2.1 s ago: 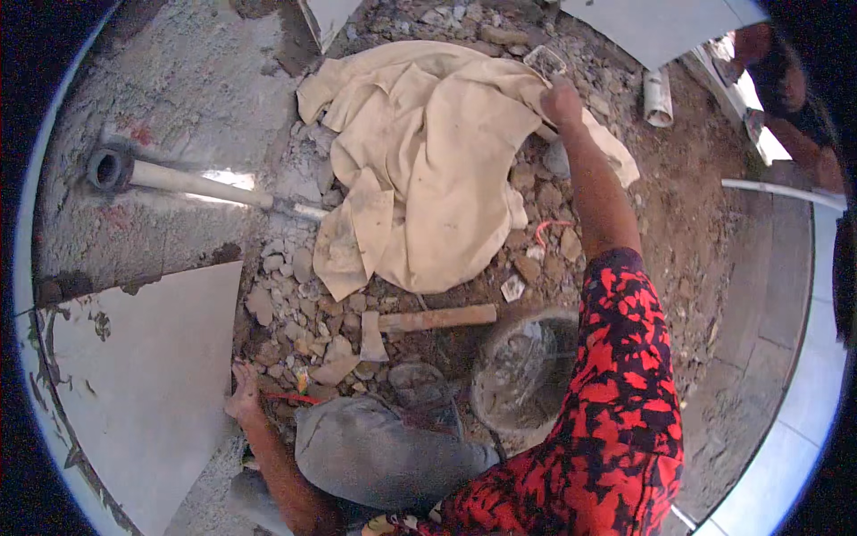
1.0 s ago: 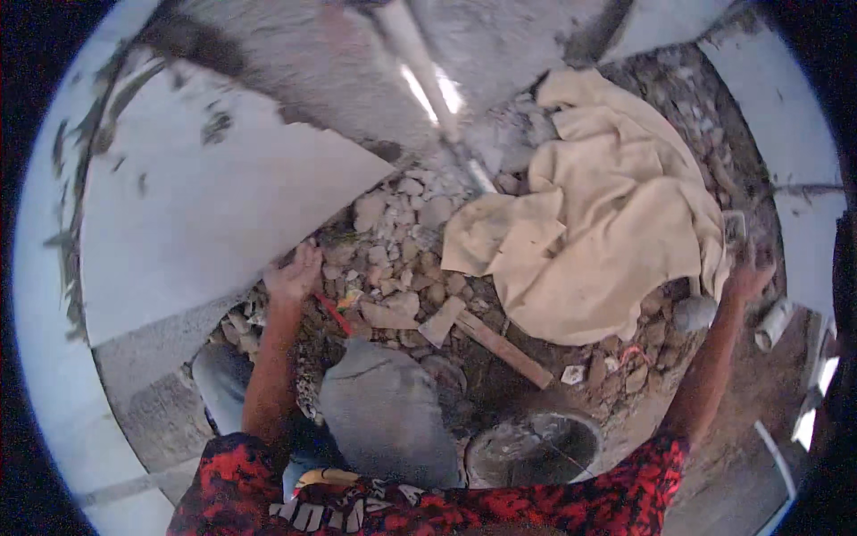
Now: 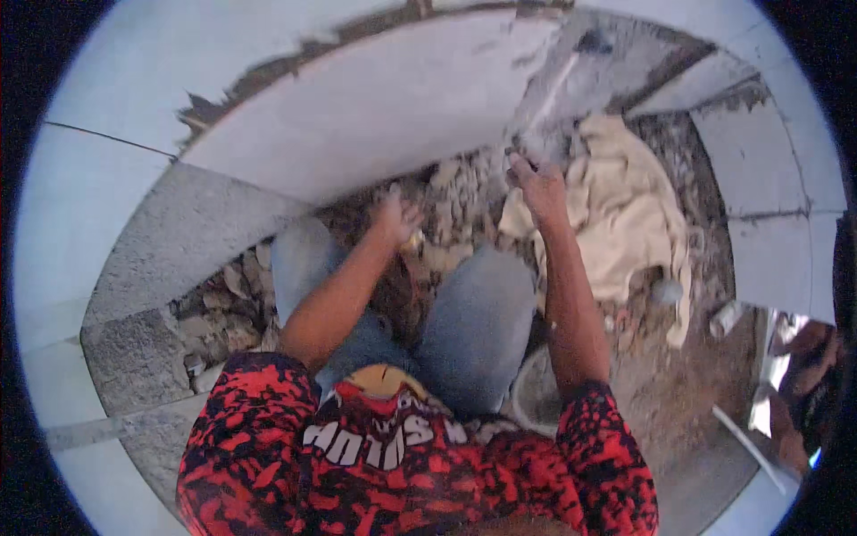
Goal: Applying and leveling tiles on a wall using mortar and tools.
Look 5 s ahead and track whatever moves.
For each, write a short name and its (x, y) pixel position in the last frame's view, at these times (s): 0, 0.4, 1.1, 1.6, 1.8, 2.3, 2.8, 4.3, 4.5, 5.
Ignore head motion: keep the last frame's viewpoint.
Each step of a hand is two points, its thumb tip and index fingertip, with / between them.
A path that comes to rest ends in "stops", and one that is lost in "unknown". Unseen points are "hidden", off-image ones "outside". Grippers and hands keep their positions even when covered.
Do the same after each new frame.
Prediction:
hatchet with wooden handle: (518, 293) (518, 293) (518, 293) (518, 293) (518, 293) (518, 293) hidden (563, 212) (573, 210) (552, 189)
beige cloth: (619, 214) (619, 214) (618, 216) (598, 191) (574, 186) (613, 202) stops
left hand: (393, 183)/(410, 188) (425, 204)/(435, 211) (472, 261)/(465, 230) (564, 187)/(578, 190) (529, 185)/(526, 176) (257, 206)/(257, 190) (305, 67)/(296, 17) (304, 76)/(300, 12) stops
right hand: (521, 159)/(520, 154) (521, 249)/(501, 245) (574, 247)/(579, 238) (551, 195)/(567, 175) (560, 194)/(570, 180) (570, 220)/(569, 207) (513, 280)/(514, 277) (602, 306)/(618, 281) (603, 304)/(622, 283) (598, 277)/(610, 253)

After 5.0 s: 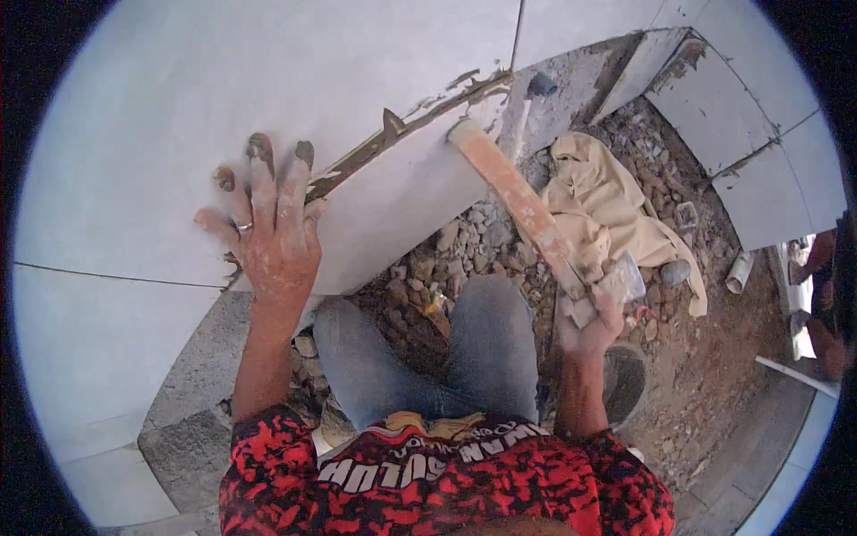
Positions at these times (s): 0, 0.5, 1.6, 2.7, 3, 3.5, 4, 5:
hatchet with wooden handle: (542, 228) (515, 246) (537, 249) (522, 253) (517, 254) (474, 271) (457, 307) (486, 290)
left hand: (317, 203)/(299, 157) (350, 224)/(339, 191) (353, 195)/(367, 196) (346, 192)/(362, 192) (347, 191)/(363, 189) (348, 192)/(370, 189) (342, 210)/(369, 205) (343, 207)/(370, 200)
right hand: (598, 292)/(603, 268) (558, 311)/(564, 288) (578, 316)/(591, 287) (567, 330)/(592, 294) (569, 319)/(581, 295) (517, 342)/(516, 317) (496, 365)/(500, 361) (520, 355)/(518, 339)

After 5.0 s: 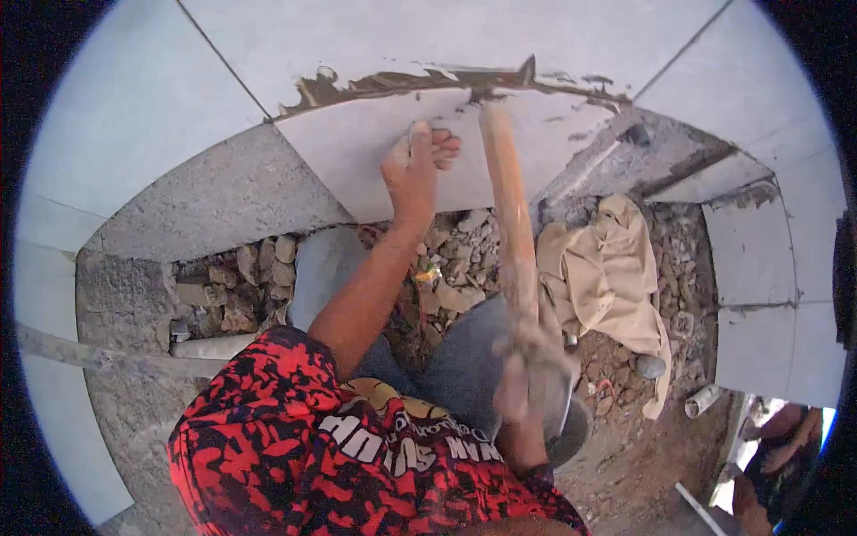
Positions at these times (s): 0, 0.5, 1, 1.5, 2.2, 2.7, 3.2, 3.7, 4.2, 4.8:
hatchet with wooden handle: (520, 261) (561, 259) (587, 256) (602, 255) (550, 252) (491, 248) (488, 234) (431, 249) (407, 269) (470, 252)
left hand: (420, 121)/(443, 133) (417, 122)/(440, 134) (412, 120)/(433, 131) (404, 120)/(426, 131) (414, 120)/(437, 132) (420, 122)/(442, 132) (424, 125)/(439, 138) (313, 161)/(312, 163) stops
right hand: (513, 346)/(516, 330) (549, 338)/(555, 311) (575, 326)/(582, 312) (592, 325)/(605, 308) (565, 347)/(573, 317) (495, 345)/(497, 323) (492, 318)/(497, 299) (444, 352)/(450, 319) (425, 355)/(428, 348) (460, 357)/(474, 358)

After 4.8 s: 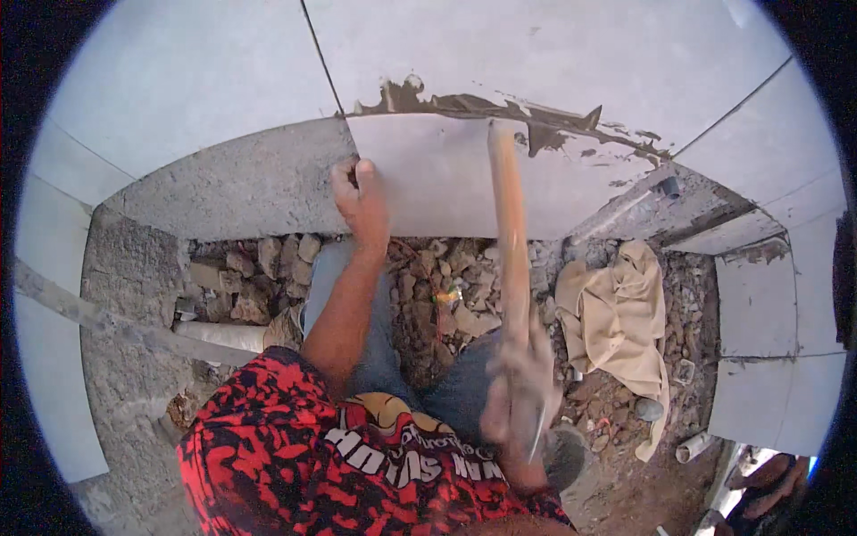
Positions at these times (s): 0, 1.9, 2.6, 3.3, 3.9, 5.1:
hatchet with wooden handle: (516, 281) (458, 270) (417, 278) (565, 313) (605, 305) (625, 297)
left hand: (362, 163)/(358, 165) (477, 170)/(492, 183) (472, 166)/(485, 181) (466, 166)/(481, 179) (459, 161)/(473, 175) (462, 161)/(470, 170)
right hand: (493, 380)/(505, 382) (454, 373)/(458, 364) (434, 368)/(437, 369) (546, 377)/(550, 357) (577, 371)/(595, 353) (603, 353)/(620, 343)

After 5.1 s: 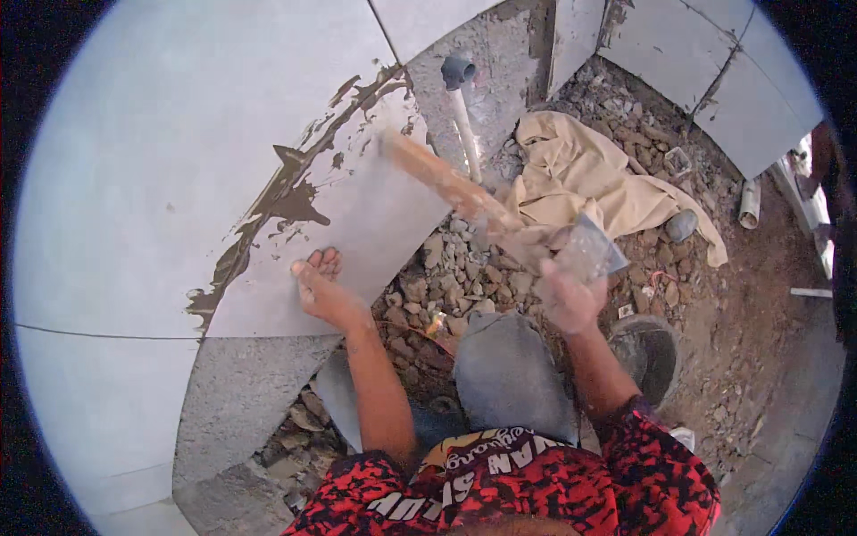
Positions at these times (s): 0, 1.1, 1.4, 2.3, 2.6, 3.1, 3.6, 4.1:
hatchet with wooden handle: (495, 217) (603, 307) (576, 301) stops
left hand: (296, 264)/(318, 253) (418, 271)/(408, 256) (458, 312)/(452, 304) (380, 338)/(372, 333) (420, 328)/(411, 313) outside outside unknown
right hand: (550, 268)/(558, 242) (619, 268)/(618, 262) (563, 281)/(556, 275) (446, 338)/(434, 326) (490, 317)/(478, 311) (479, 320)/(469, 312) (467, 315)/(456, 305) (441, 308)/(432, 297)

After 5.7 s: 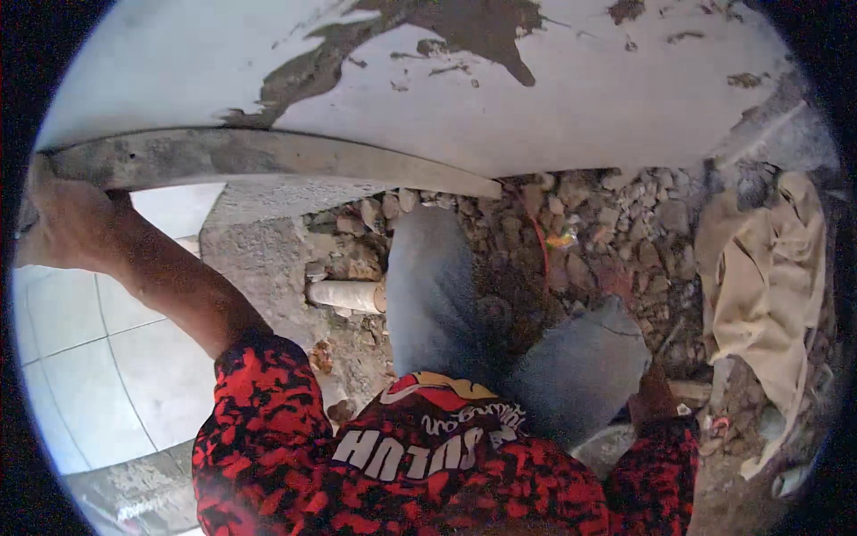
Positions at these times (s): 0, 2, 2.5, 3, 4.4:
long metal straightedge: (147, 157) hidden hidden (187, 333) hidden
right hand: (599, 282)/(607, 263) (734, 357)/(741, 352) (732, 339)/(739, 342) (738, 336)/(741, 339) (739, 396)/(747, 383)

